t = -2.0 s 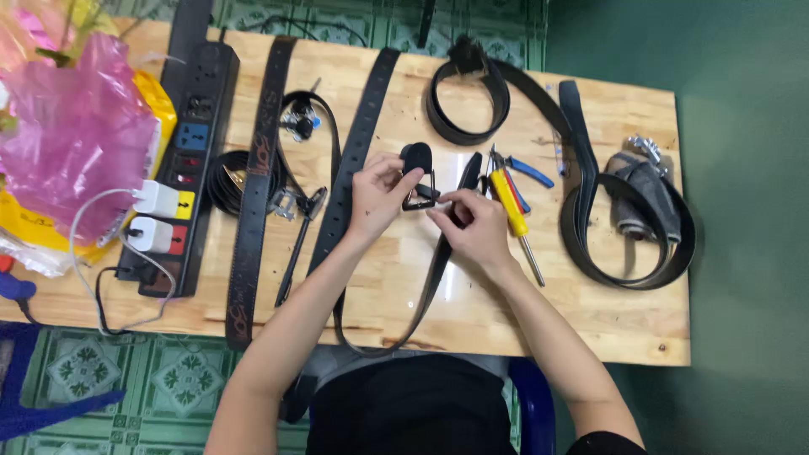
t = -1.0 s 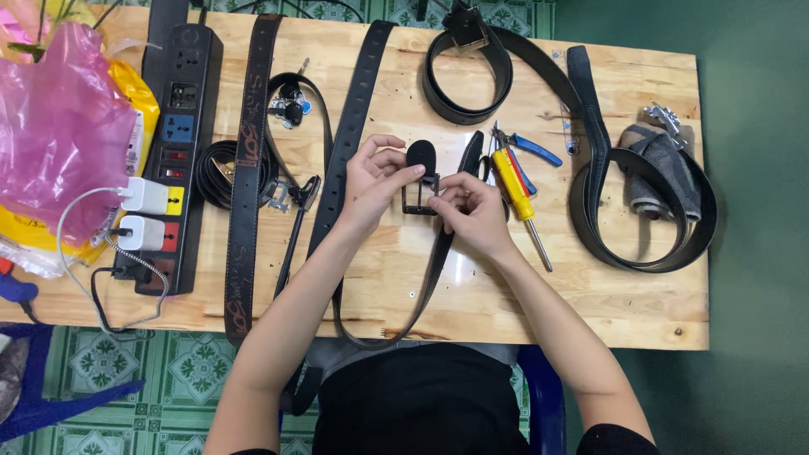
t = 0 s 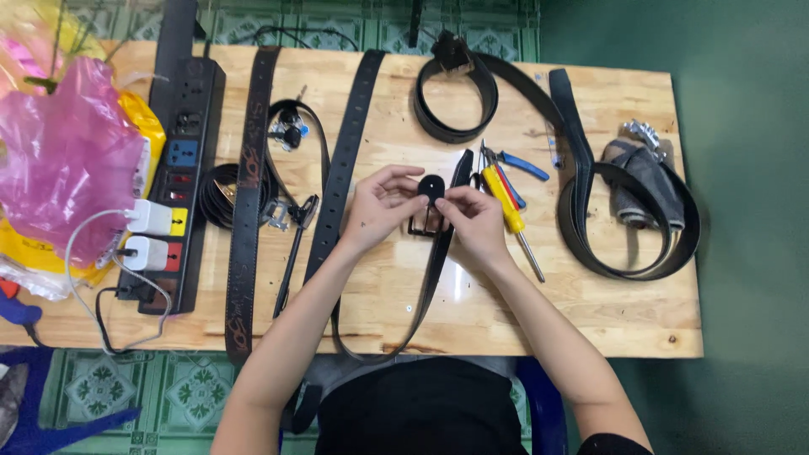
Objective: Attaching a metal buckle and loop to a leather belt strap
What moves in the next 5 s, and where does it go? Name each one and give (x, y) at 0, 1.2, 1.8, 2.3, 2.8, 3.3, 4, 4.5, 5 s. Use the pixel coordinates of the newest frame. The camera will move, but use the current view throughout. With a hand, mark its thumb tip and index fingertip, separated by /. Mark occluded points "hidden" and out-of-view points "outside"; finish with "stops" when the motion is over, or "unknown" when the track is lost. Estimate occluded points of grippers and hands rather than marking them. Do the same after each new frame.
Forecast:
metal buckle with black leather tab: (429, 205) (431, 200) (433, 201) (430, 201) (432, 207) (446, 198) (462, 180) (481, 177) (474, 181)
black leather belt strap with punched holes: (338, 192) (338, 192) (338, 192) (338, 192) (338, 192) (338, 192) (338, 192) (338, 192) (333, 159)
left hand: (428, 202)/(422, 168) (430, 205)/(422, 168) (430, 215)/(423, 174) (429, 204)/(425, 180) (431, 210)/(428, 178) (391, 182)/(398, 171) (394, 192)/(407, 180) (359, 182)/(364, 153) (344, 174)/(327, 128)
right hand: (439, 202)/(437, 196) (436, 202)/(438, 200) (438, 200)/(436, 199) (433, 203)/(435, 198) (437, 207)/(436, 203) (453, 201)/(453, 198) (474, 180)/(475, 184) (491, 175)/(491, 182) (484, 181)/(482, 188)

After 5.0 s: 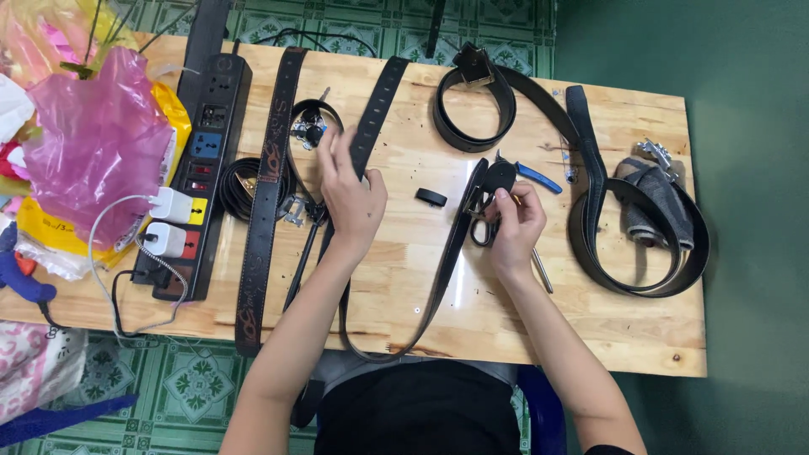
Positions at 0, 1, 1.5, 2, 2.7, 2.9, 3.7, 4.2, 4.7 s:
metal buckle with black leather tab: (492, 188) (457, 212) (473, 214) (423, 292) (440, 281) (435, 271) (439, 274) (445, 237) (459, 218)
black leather belt strap with punched holes: (358, 158) (375, 172) (413, 223) (397, 238) (396, 242) (392, 252) (402, 263) (397, 265) (416, 246)
left hand: (365, 174)/(353, 128) (386, 177)/(374, 172) (416, 234)/(415, 224) (394, 167)/(349, 115) (381, 173)/(367, 111) (381, 172)/(374, 114) (384, 151)/(377, 120) (423, 222)/(430, 205) (432, 273)/(436, 227)
right hand: (501, 189)/(500, 196) (465, 211)/(466, 219) (483, 207)/(483, 206) (421, 295)/(430, 292) (441, 288)/(442, 283) (441, 277)/(441, 271) (445, 275)/(445, 274) (451, 225)/(448, 230) (459, 201)/(452, 204)

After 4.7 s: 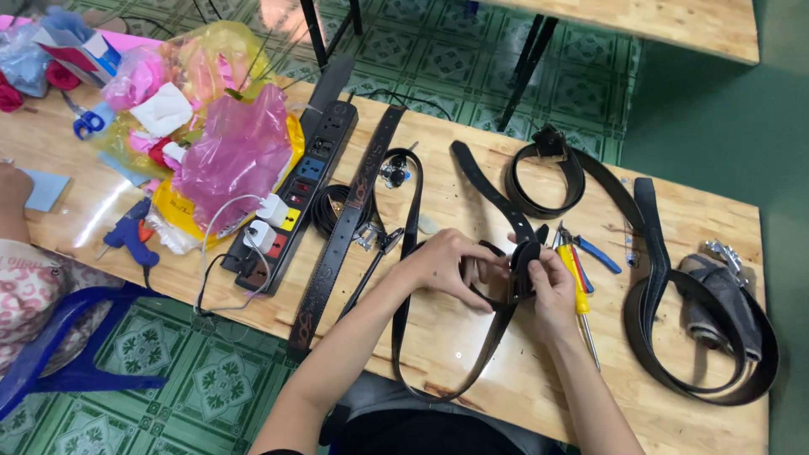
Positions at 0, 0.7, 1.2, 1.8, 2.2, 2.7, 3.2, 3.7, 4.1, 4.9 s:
metal buckle with black leather tab: (522, 269) (538, 256) (509, 266) (485, 284) (454, 311) (457, 305) (460, 302) (470, 304) (471, 303) (487, 298)
black leather belt strap with punched holes: (480, 284) (473, 257) (438, 204) (448, 196) (419, 248) (393, 280) (390, 295) (373, 320) (382, 335) (494, 83)
left hand: (491, 312)/(501, 272) (484, 267)/(473, 262) (444, 207)/(455, 204) (446, 211)/(461, 185) (415, 265)/(414, 261) (342, 428)/(320, 385) (307, 441)/(309, 438) outside/(343, 362) (336, 395)/(359, 423) (473, 60)/(484, 62)
right hand: (525, 254)/(518, 255) (550, 255)/(543, 249) (517, 263)/(513, 264) (491, 285)/(489, 282) (459, 310)/(460, 309) (463, 303)/(462, 304) (466, 297)/(464, 300) (474, 295)/(473, 298) (476, 294)/(476, 297) (491, 292)/(484, 293)

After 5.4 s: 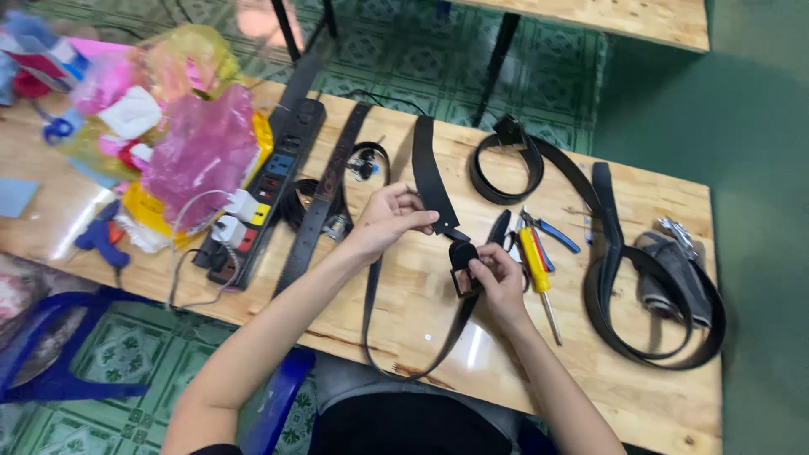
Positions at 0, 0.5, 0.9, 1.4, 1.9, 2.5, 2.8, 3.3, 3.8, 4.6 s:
metal buckle with black leather tab: (464, 268) (483, 254) (477, 255) stops
black leather belt strap with punched holes: (426, 171) (442, 171) (442, 174) (437, 177) (443, 179) stops
left hand: (437, 216)/(433, 197) (459, 219)/(450, 203) (460, 230)/(450, 215) (454, 229)/(445, 214) (458, 235)/(449, 219) (457, 228)/(452, 223) stops
right hand: (465, 263)/(463, 261) (488, 249)/(492, 243) (476, 248)/(484, 240) stops

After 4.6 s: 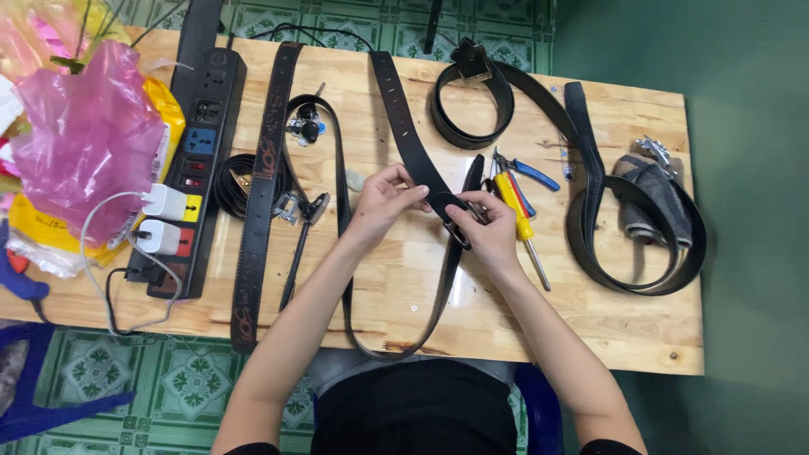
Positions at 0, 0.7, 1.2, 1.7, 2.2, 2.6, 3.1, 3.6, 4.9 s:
metal buckle with black leather tab: (453, 220) (449, 227) (445, 224) (442, 237) (448, 245) (450, 244) (448, 238) (438, 237) (425, 239)
black leather belt strap with punched holes: (404, 133) (401, 139) (402, 132) (412, 135) (420, 137) (418, 134) (421, 132) (407, 143) (408, 143)
left hand: (428, 189)/(421, 185) (442, 214)/(427, 185) (436, 205)/(421, 165) (437, 218)/(429, 173) (438, 223)/(446, 196) (437, 222)/(441, 184) (436, 215)/(441, 188) (432, 220)/(432, 194) (430, 210)/(431, 189)
right hand: (450, 207)/(458, 194) (442, 212)/(450, 201) (449, 210)/(448, 199) (444, 215)/(446, 204) (449, 218)/(451, 211) (442, 222)/(448, 208) (447, 213)/(454, 199) (445, 216)/(450, 203) (417, 233)/(437, 204)

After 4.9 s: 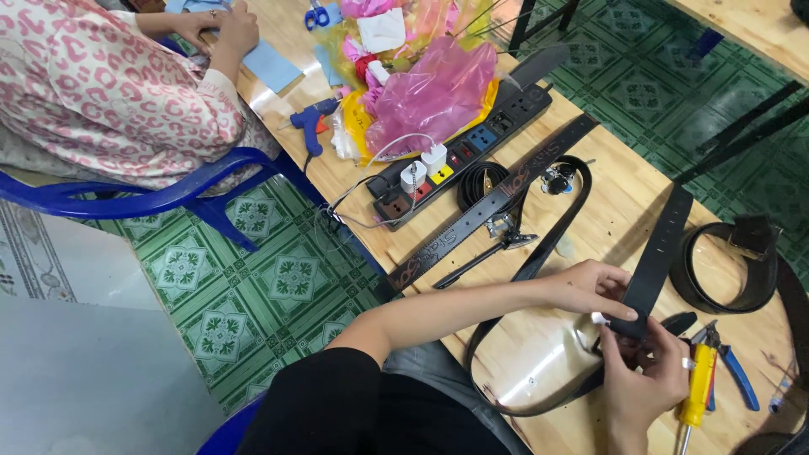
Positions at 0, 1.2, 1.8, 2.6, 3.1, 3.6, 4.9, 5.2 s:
metal buckle with black leather tab: (612, 335) (623, 326) (657, 350) (654, 355) (641, 342) (633, 343) (623, 331) (624, 334)
black leather belt strap with punched holes: (659, 253) (658, 250) (672, 254) (681, 257) stops
left hand: (631, 317)/(643, 302) (643, 306)/(636, 295) (648, 308)/(650, 297) (648, 317)/(659, 300) (649, 313)/(659, 296) (649, 314)/(660, 299) (635, 308)/(653, 294) (633, 310)/(648, 300)
right hand: (608, 324)/(653, 318) (640, 339)/(670, 321) (656, 337)/(691, 326) (651, 337)/(698, 321) (661, 335)/(671, 322) (654, 332)/(664, 323) (640, 332)/(650, 331) (644, 331)/(657, 330)

